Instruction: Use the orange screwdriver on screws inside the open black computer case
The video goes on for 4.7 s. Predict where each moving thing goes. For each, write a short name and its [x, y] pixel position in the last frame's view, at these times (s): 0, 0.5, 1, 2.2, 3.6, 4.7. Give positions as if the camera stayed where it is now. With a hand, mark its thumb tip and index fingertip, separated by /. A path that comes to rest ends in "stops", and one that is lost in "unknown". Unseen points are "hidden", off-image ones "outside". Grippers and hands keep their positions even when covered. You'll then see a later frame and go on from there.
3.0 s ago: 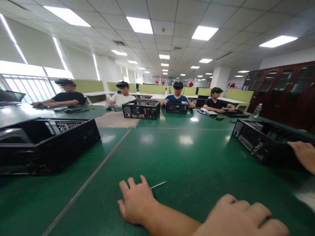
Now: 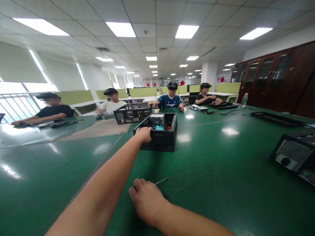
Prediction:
orange screwdriver: [157, 183] [168, 195] [161, 186] [163, 192] hidden hidden
black computer case with teal fan: [157, 131] [150, 150] hidden [136, 232] [133, 221] [74, 173]
left hand: [154, 133]/[153, 128] [139, 177]/[149, 157] unknown
right hand: [133, 198]/[133, 196] [160, 189]/[148, 169] [161, 190]/[151, 176] [160, 198]/[157, 191] unknown

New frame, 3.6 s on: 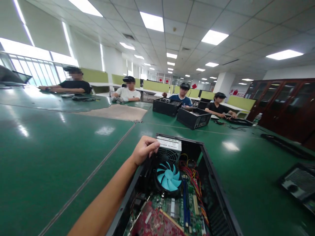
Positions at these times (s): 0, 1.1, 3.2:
black computer case with teal fan: [167, 193] [116, 144] hidden
black computer case with red card: [166, 107] [166, 107] [183, 120]
left hand: [161, 144]/[156, 154] outside [166, 126]/[165, 118]

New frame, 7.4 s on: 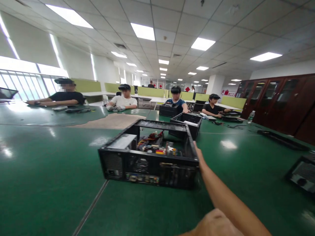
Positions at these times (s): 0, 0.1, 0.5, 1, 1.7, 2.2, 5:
orange screwdriver: hidden [182, 168] [168, 181] [170, 181] [171, 181] [176, 191] hidden
black computer case with red card: hidden [126, 152] [201, 131] stops
black computer case with dark blue fan: [188, 123] [188, 123] [188, 123] [188, 123] [188, 123] [172, 134] hidden

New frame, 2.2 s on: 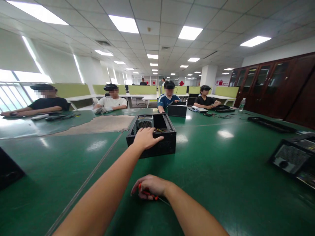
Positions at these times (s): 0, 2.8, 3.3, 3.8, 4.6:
black computer case with dark blue fan: [153, 134] hidden outside [99, 113] [99, 113]

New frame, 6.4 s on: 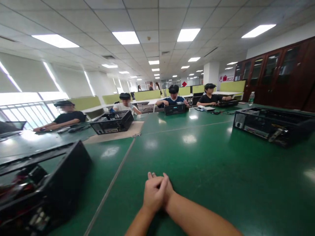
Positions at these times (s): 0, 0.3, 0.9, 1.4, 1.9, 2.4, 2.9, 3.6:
left hand: [168, 178]/[164, 191] [190, 167]/[185, 177] [190, 168]/[186, 178] [190, 169]/[186, 179] [190, 169]/[186, 179] [190, 168]/[187, 178] [190, 168]/[187, 179] [186, 160]/[184, 164]
right hand: [145, 196]/[143, 184] [179, 193]/[175, 185] [179, 193]/[175, 184] [179, 194]/[174, 184] [178, 194]/[174, 185] [178, 194]/[174, 185] [178, 194]/[174, 185] [182, 196]/[176, 178]

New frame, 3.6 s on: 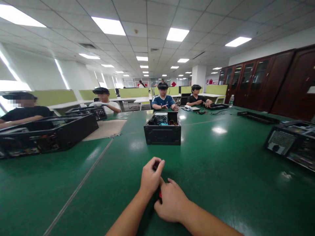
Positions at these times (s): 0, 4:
orange screwdriver: [160, 195] [159, 218]
left hand: [164, 162]/[162, 166] [269, 229]/[282, 222]
right hand: [157, 202]/[153, 182] outside/[118, 221]

